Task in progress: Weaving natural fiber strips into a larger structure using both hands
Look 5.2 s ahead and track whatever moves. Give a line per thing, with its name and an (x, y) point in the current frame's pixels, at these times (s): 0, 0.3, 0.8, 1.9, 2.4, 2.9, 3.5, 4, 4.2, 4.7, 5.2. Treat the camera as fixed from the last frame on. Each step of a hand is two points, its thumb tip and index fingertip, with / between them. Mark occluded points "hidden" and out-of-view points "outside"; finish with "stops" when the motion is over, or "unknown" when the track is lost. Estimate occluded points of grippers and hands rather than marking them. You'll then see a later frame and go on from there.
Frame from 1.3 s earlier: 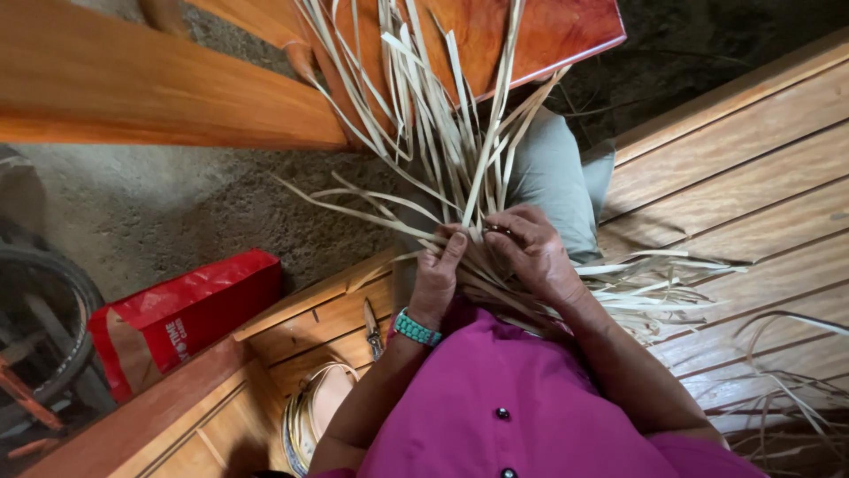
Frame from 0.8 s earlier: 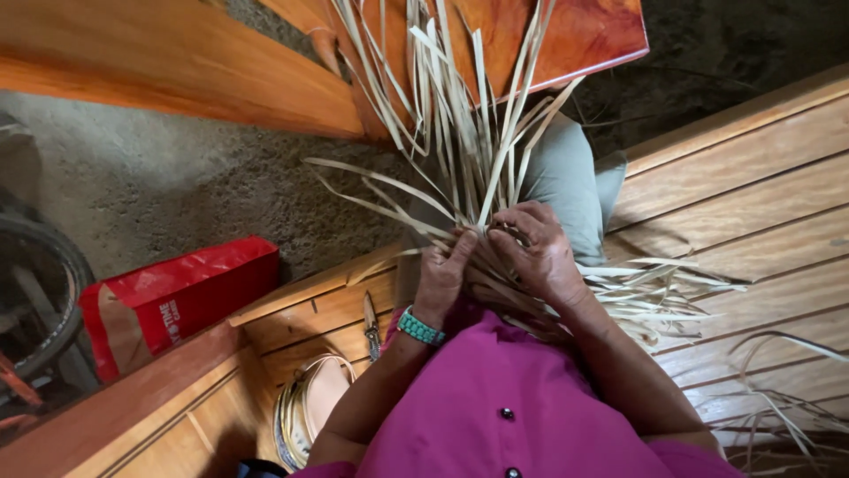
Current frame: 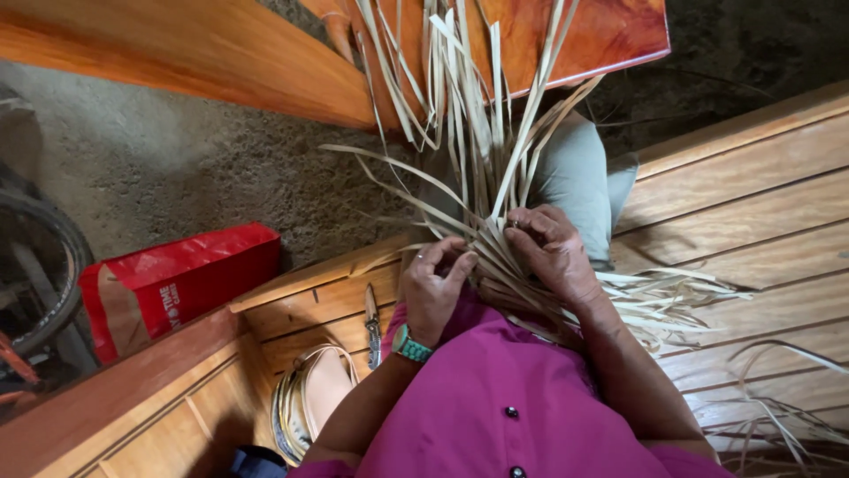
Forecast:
partly woven bundle of pale fiber strips: (490, 242) (487, 240) (489, 241) (473, 222) (490, 222) (510, 231) (500, 230) (490, 230) (488, 229) (487, 229) (494, 239)
left hand: (478, 255)/(464, 242) (479, 247)/(465, 233) (480, 246)/(467, 230) (444, 226)/(448, 219) (459, 162)/(468, 130) (503, 213)/(497, 212) (481, 223)/(472, 231) (479, 217)/(472, 217) (480, 216)/(469, 217) (481, 212)/(482, 209) (476, 225)/(479, 221)
right hand: (508, 232)/(512, 211) (503, 235)/(507, 216) (502, 236)/(507, 221) (433, 140)/(443, 134) (467, 167)/(465, 151) (519, 218)/(519, 211) (523, 217)/(528, 211) (493, 210)/(491, 199) (490, 208)/(492, 211) (493, 214)/(486, 213) (513, 246)/(513, 257)

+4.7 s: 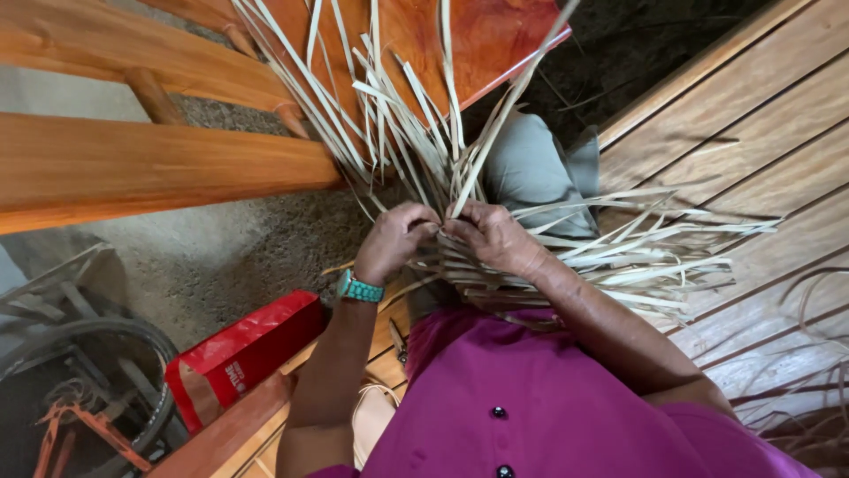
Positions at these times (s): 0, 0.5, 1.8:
partly woven bundle of pale fiber strips: (448, 242) (454, 249) (463, 256)
left hand: (438, 228)/(441, 225) (442, 240)/(447, 236) (451, 258)/(448, 261)
right hand: (447, 227)/(441, 228) (458, 251)/(464, 261) (458, 252)/(455, 258)

